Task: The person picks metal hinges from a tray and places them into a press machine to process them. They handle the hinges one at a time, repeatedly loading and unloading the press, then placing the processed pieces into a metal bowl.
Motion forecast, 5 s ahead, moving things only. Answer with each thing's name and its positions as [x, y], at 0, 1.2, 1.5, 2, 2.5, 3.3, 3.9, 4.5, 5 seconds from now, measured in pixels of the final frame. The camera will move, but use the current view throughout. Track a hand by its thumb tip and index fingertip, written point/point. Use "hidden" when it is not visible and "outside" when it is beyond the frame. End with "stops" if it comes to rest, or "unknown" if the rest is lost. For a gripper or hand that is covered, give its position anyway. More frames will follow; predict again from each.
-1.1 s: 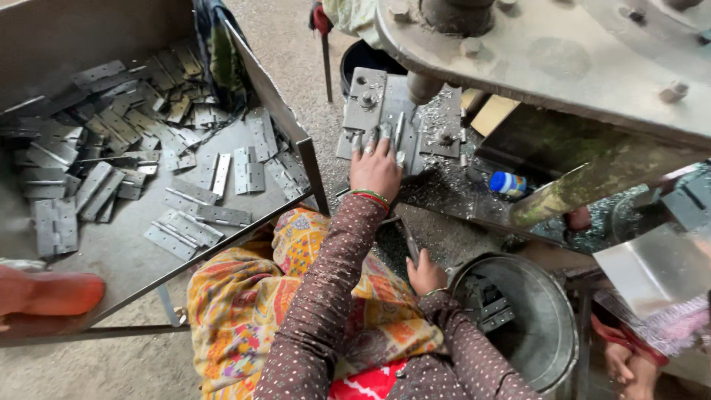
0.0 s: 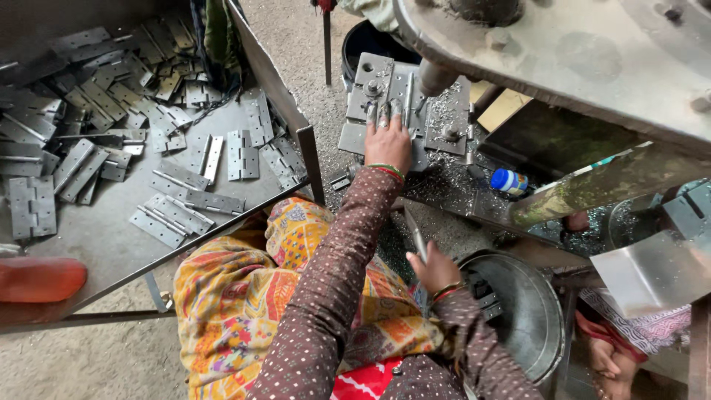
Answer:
steel butt hinge: [407, 103] [407, 87] [407, 87] [407, 87] [407, 87] [407, 87] [407, 87] hidden hidden
steel butt hinge: [181, 214] [181, 214] [181, 214] [185, 187] [349, 154] [408, 131] [401, 130] [402, 112] [393, 104]
metal lever handle: [418, 239] [416, 231] [414, 234] [411, 231] [420, 235] [423, 238] [413, 242] [413, 234] [403, 239]
left hand: [401, 137]/[400, 131] [341, 183]/[338, 161] [209, 209]/[178, 212] [165, 217]/[160, 219] [301, 174]/[294, 162] [399, 169]/[395, 156] [396, 166]/[393, 152] [399, 148]/[395, 139] [393, 143]/[393, 136]

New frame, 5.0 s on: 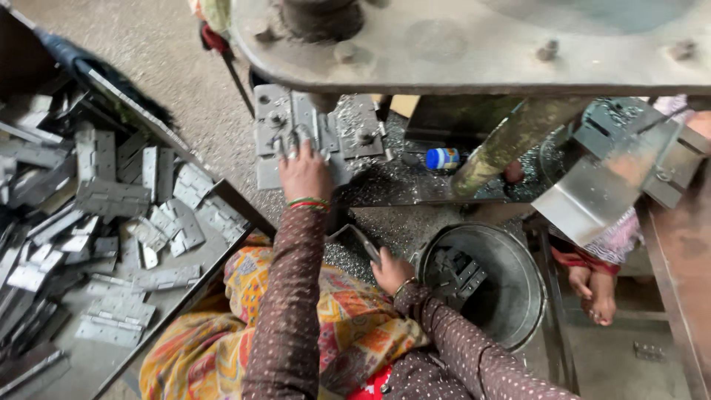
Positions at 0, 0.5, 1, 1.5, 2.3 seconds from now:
steel butt hinge: [314, 124] [290, 137] [305, 127] [321, 117] [318, 109]
metal lever handle: [368, 247] [362, 250] [360, 235] [381, 243] [387, 231]
left hand: [319, 165]/[317, 158] [288, 161]/[285, 142] [297, 162]/[301, 156] [319, 148]/[319, 150] [324, 153]/[319, 150]
right hand: [372, 263]/[383, 255] [369, 272]/[378, 267] [376, 261]/[381, 254] [382, 259]/[395, 250] [390, 257]/[405, 250]

